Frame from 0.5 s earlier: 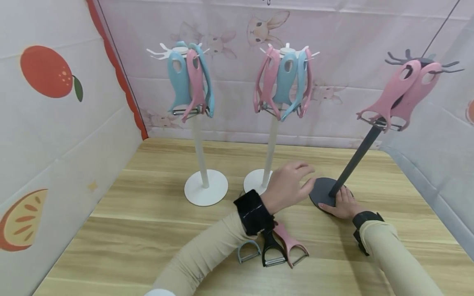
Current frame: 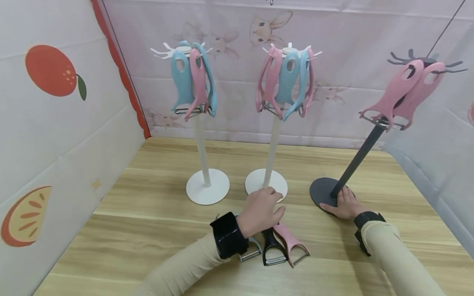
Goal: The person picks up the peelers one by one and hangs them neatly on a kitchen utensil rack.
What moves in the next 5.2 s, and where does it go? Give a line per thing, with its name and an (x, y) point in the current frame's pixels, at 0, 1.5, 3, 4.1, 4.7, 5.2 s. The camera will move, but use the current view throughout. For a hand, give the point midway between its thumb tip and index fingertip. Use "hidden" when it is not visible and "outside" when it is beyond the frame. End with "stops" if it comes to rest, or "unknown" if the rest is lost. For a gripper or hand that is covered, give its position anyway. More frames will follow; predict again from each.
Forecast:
light blue peeler: (250, 243) (241, 235) (347, 124) (384, 85) stops
left hand: (280, 202) (241, 226) (342, 127) (366, 99) (319, 154) (308, 174)

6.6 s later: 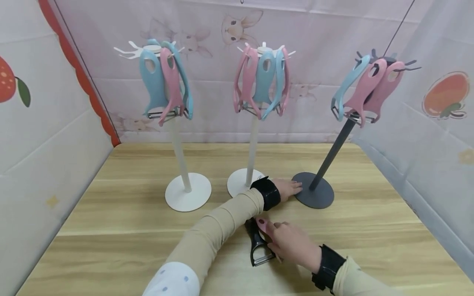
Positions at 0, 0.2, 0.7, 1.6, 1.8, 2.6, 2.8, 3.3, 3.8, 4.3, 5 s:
pink peeler: (267, 229) (267, 229) (273, 230) (387, 134) (420, 97) (399, 88) (393, 89) (389, 92) stops
right hand: (266, 239) (266, 240) (276, 238) (377, 134) (412, 98) (394, 83) (391, 86) (375, 118) (300, 181) (262, 238) (252, 239)

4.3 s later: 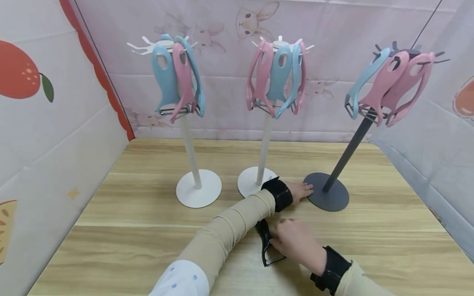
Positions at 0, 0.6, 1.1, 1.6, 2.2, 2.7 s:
black peeler: (267, 241) (265, 240) (279, 243) (312, 236) (432, 124) (433, 81)
right hand: (272, 239) (262, 240) (280, 247) (309, 239) (419, 128) (430, 82)

